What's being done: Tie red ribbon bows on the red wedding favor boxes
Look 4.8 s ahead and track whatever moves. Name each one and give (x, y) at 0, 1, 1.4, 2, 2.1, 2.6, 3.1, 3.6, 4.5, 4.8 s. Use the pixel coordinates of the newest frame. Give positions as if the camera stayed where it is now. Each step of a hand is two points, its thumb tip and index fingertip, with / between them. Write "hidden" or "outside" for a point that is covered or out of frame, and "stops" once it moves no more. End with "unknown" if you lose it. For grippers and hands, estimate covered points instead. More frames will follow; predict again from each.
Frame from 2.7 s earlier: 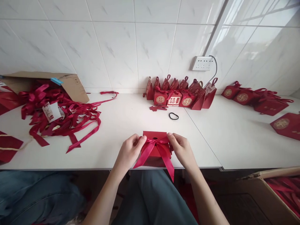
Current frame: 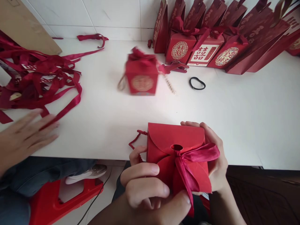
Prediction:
red favor box with satin bow and red cord handles: (178, 159) (168, 136) (157, 126) (103, 129) stops
red favor box with ribbon and gold rope handles: (142, 75) (186, 56) (234, 44) (188, 179) (177, 176) (175, 159) (161, 150) (170, 154) hidden hidden
left hand: (175, 173)/(191, 194) (164, 151)/(141, 115) (159, 141)/(129, 115) unknown
right hand: (184, 183)/(201, 124) (173, 65)/(204, 45) (190, 81)/(285, 9) (188, 194)/(257, 163) (196, 203)/(241, 177) (198, 180)/(199, 155) (194, 170)/(186, 163) (214, 178)/(205, 185) unknown

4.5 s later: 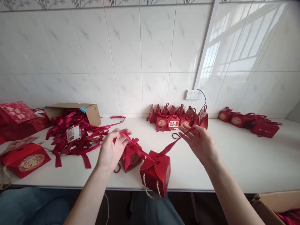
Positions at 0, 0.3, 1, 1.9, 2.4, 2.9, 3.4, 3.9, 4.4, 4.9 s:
left hand: (121, 132)/(121, 135) (150, 119)/(153, 115) (137, 139)/(137, 144) (152, 160)/(152, 164) (153, 165)/(154, 166) (153, 157)/(153, 159) (146, 149)/(147, 149) (151, 132)/(148, 134) (144, 127)/(142, 130) (150, 119)/(149, 118)
right hand: (193, 125)/(192, 129) (172, 111)/(162, 113) (181, 132)/(182, 138) (161, 162)/(160, 166) (160, 160)/(158, 163) (159, 164)/(158, 166) (171, 147)/(170, 151) (169, 130)/(164, 133) (164, 127)/(164, 132) (163, 122)/(163, 124)

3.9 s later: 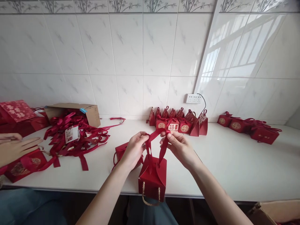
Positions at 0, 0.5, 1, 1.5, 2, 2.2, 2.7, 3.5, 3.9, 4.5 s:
left hand: (150, 135)/(148, 136) (144, 130)/(141, 133) (149, 122)/(149, 121) (152, 120)/(156, 122) (158, 125)/(162, 134) (158, 125)/(158, 139) (154, 123)/(158, 123) (155, 139)/(164, 138) (148, 132)/(153, 133) (118, 154)/(121, 155)
right hand: (168, 134)/(163, 137) (164, 131)/(164, 135) (163, 125)/(162, 127) (167, 122)/(166, 124) (157, 126)/(159, 116) (154, 128)/(163, 130) (159, 142)/(158, 144) (160, 143)/(155, 137) (167, 128)/(172, 123) (205, 156)/(221, 149)

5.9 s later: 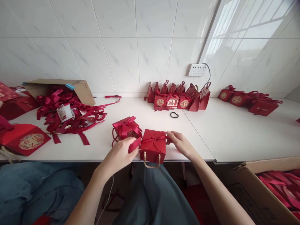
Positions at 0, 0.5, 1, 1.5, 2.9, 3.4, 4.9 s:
red favor box with ribbon and gold rope handles: (153, 146) (153, 146) (155, 151) (155, 151) (157, 153) (153, 154) (154, 151)
left hand: (138, 146)/(139, 147) (140, 145)/(138, 151) (144, 151)/(141, 147) (141, 144)/(137, 149) (145, 143)/(141, 153) (147, 146)/(147, 147) (152, 146)/(155, 144)
right hand: (166, 131)/(166, 141) (163, 140)/(168, 149) (165, 141)/(169, 147) (167, 146)/(168, 146) (165, 143)/(162, 146) (154, 138)/(150, 139) (158, 140)/(160, 139)

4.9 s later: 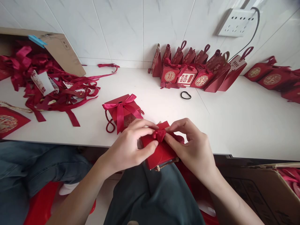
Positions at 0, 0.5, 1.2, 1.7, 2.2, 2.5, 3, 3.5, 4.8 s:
red favor box with ribbon and gold rope handles: (159, 148) (162, 151) (160, 147) (158, 142) (160, 141) (159, 142) (160, 141) (160, 140) (166, 141)
left hand: (156, 140)/(160, 137) (162, 134)/(165, 143) (161, 126)/(162, 137) (144, 133)/(143, 143) (147, 132)/(140, 147) (148, 131)/(140, 146) (143, 130)/(134, 144) (141, 131)/(135, 145) (157, 133)/(165, 133)
right hand: (166, 133)/(170, 133) (166, 131)/(166, 134) (170, 136)/(165, 138) (182, 137)/(169, 136) (177, 134)/(182, 148) (168, 131)/(175, 143) (177, 130)/(181, 140) (181, 131)/(184, 142) (158, 111)/(162, 119)

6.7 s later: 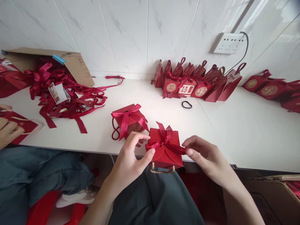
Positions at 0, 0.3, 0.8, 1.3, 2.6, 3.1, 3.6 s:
left hand: (150, 148)/(150, 140) (152, 144)/(149, 150) (151, 142)/(149, 147) (154, 144)/(153, 148) (153, 142)/(151, 142) (153, 142)/(145, 154) unknown
right hand: (183, 147)/(184, 150) (182, 144)/(186, 155) (180, 148)/(181, 143) (184, 142)/(178, 138) (198, 143)/(195, 153) (185, 142)/(190, 156) (179, 135)/(179, 149)

